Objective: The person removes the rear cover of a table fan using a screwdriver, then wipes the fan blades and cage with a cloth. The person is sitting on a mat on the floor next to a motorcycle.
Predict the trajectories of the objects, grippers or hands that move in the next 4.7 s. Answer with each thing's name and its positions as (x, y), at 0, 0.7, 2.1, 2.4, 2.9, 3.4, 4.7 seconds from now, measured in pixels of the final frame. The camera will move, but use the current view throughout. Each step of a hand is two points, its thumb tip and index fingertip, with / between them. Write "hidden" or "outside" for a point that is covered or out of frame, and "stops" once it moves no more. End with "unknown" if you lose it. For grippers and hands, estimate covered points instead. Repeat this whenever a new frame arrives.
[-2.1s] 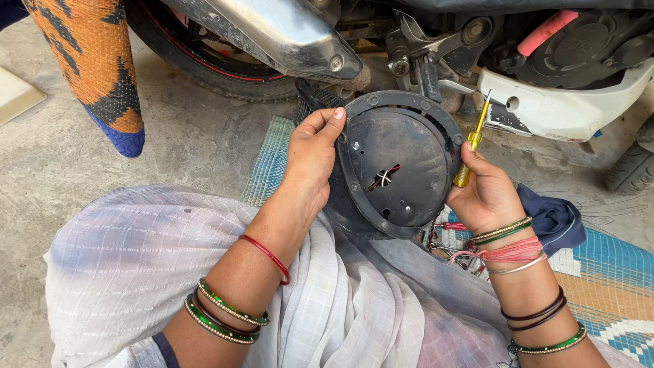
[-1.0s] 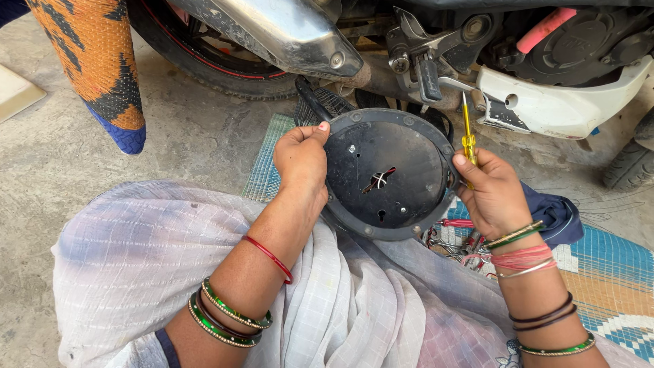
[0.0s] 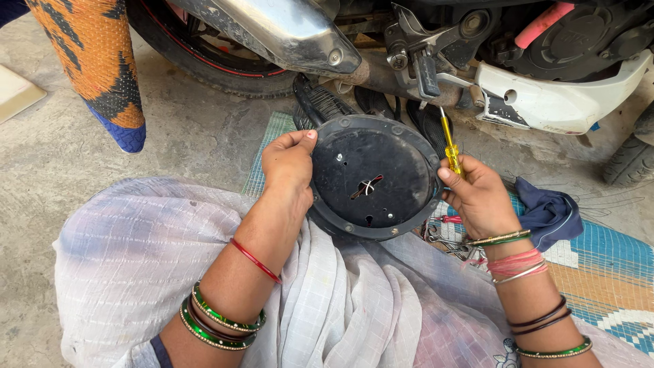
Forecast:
black table fan with round base: (372, 178) (385, 167) (383, 166) (385, 164) (388, 164) (394, 161) (399, 158)
black rubber base ring: (370, 233) (381, 226) (380, 223) (380, 221) (383, 217) (388, 218) (395, 212)
yellow screwdriver: (451, 151) (466, 156) (467, 153) (462, 162) (466, 170) (469, 174) (473, 182)
left hand: (314, 130)/(317, 131) (322, 137)/(323, 127) (314, 155)/(318, 155) (313, 153)/(318, 154) (317, 154)/(321, 153) (326, 147)/(327, 151) (328, 149)/(330, 150)
right hand: (442, 169)/(439, 165) (450, 170)/(446, 161) (451, 166)/(450, 159) (451, 176)/(446, 170) (458, 185)/(446, 179) (455, 187)/(452, 178) (455, 198)/(453, 188)

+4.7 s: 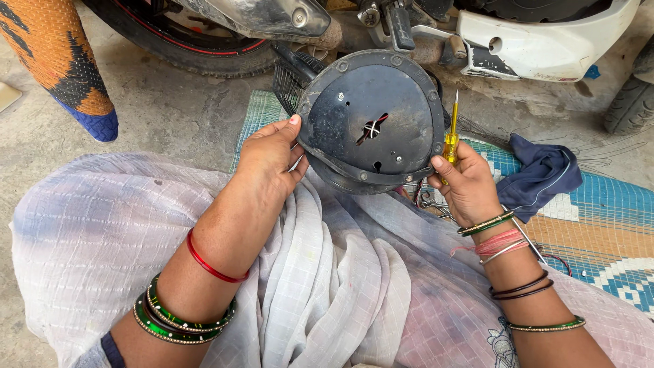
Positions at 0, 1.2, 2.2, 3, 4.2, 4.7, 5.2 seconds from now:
black table fan with round base: (372, 121) (378, 120) (384, 109) (385, 120) (383, 118) (382, 121) (384, 111)
yellow screwdriver: (452, 139) (449, 154) (449, 158) (441, 175) (446, 168) (445, 167) (450, 159)
left hand: (295, 117)/(298, 119) (305, 133)/(307, 125) (312, 123)/(317, 116) (311, 132)/(313, 126) (319, 150)/(321, 149) (311, 152)/(318, 155) (317, 146)/(326, 142)
right hand: (435, 158)/(432, 148) (430, 174)/(427, 160) (431, 166)/(427, 164) (426, 182)/(416, 171) (423, 174)/(418, 165) (421, 182)/(418, 172) (426, 170)/(435, 171)

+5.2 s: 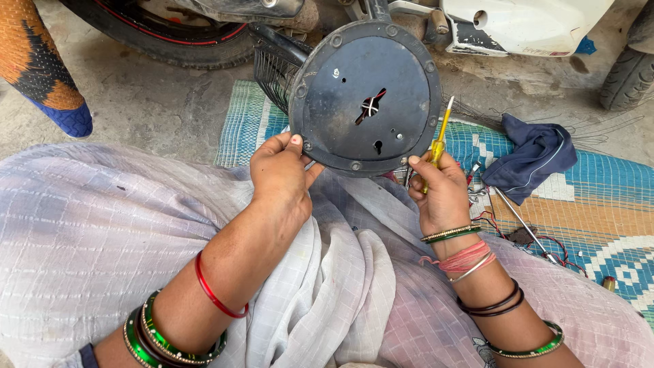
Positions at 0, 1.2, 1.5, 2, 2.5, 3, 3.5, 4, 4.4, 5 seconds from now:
black table fan with round base: (366, 98) (370, 102) (372, 96) (371, 97) (371, 94) (382, 90) (374, 97) (381, 89) (378, 91) (379, 96)
black rubber base ring: (359, 167) (362, 169) (364, 165) (362, 167) (362, 165) (373, 164) (364, 170) (373, 162) (371, 164) (369, 169)
yellow screwdriver: (437, 147) (435, 154) (439, 155) (439, 152) (437, 148) (445, 145) (431, 152) (444, 147) (444, 151) (425, 161)
left hand: (296, 137)/(306, 133) (299, 139)/(311, 138) (301, 135)/(310, 134) (298, 140)/(309, 140) (298, 138)/(310, 138) (315, 135)/(324, 132) (305, 140)/(316, 136) (315, 134)/(325, 130) (312, 135)/(323, 131) (309, 137)/(319, 136)
right hand: (413, 160)/(422, 161) (415, 167)/(416, 165) (416, 165)/(424, 163) (414, 163)/(425, 163) (412, 164)/(424, 153) (420, 160)/(423, 143) (406, 169)/(406, 155) (421, 158)/(423, 154) (415, 161)/(423, 157) (393, 170)/(404, 164)

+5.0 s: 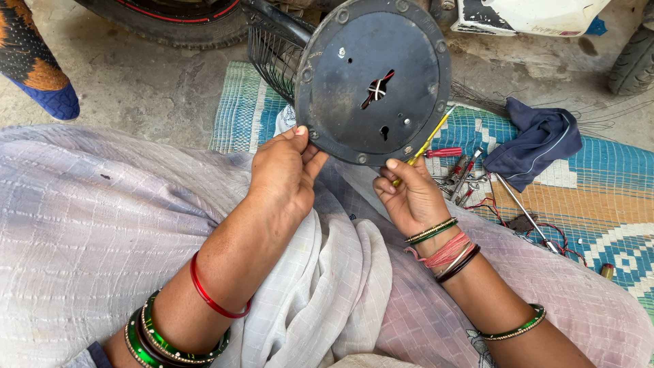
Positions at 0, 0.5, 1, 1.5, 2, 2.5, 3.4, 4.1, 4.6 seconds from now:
left hand: (301, 127)/(312, 126) (297, 134)/(308, 131) (296, 140)/(308, 139) (297, 136)/(317, 148) (300, 135)/(315, 146) (310, 125)/(323, 129) (312, 127)/(316, 133) (324, 140)/(325, 134) (329, 137)/(329, 126)
right hand: (389, 161)/(400, 154) (390, 169)/(402, 151) (390, 170)/(400, 157) (391, 167)/(398, 157) (385, 170)/(390, 158) (402, 151)/(411, 146) (393, 156)/(405, 150) (392, 157)/(397, 152) (396, 157)/(398, 152)

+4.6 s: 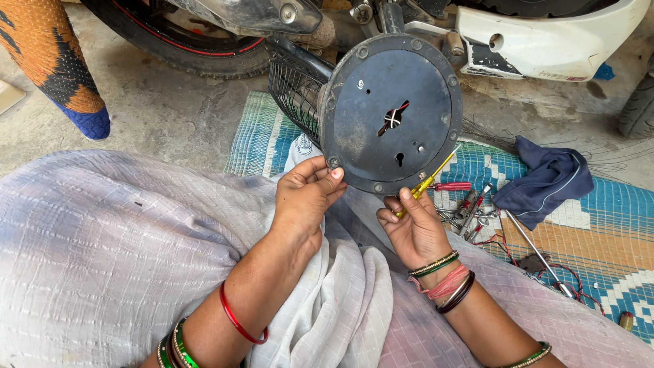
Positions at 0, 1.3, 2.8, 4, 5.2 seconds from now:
yellow screwdriver: (425, 184) (428, 184) (425, 184) (428, 197) (424, 193)

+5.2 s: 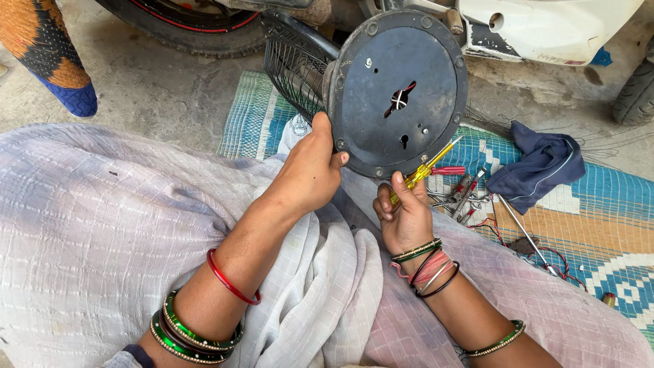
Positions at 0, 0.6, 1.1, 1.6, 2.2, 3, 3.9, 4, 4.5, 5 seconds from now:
black table fan with round base: (396, 94) (399, 90) (401, 86) (396, 85) (394, 89) (398, 90) (402, 94) (404, 92) (409, 89) (411, 90)
black rubber base ring: (380, 173) (384, 169) (389, 162) (384, 160) (382, 163) (385, 167) (391, 168) (393, 167) (398, 165) (398, 169)
yellow screwdriver: (422, 172) (430, 167) (438, 166) (438, 161) (436, 162) (434, 164) (409, 178) stops
left hand: (344, 153)/(326, 136) (352, 148)/(353, 128) (352, 143)/(346, 134) (348, 144)/(340, 142) (345, 146)/(342, 154) (348, 152)/(349, 137) (352, 152)/(345, 142) (355, 149)/(348, 136) (363, 155)/(354, 140) (361, 158)/(347, 144)
right hand: (398, 174)/(397, 172) (405, 172)/(407, 165) (410, 165)/(413, 164) (412, 163)/(418, 167) (408, 164)/(414, 167) (408, 169)/(410, 170) (382, 166)/(387, 171) (385, 165)/(388, 168) (385, 168)/(388, 174) (389, 171)/(387, 179)

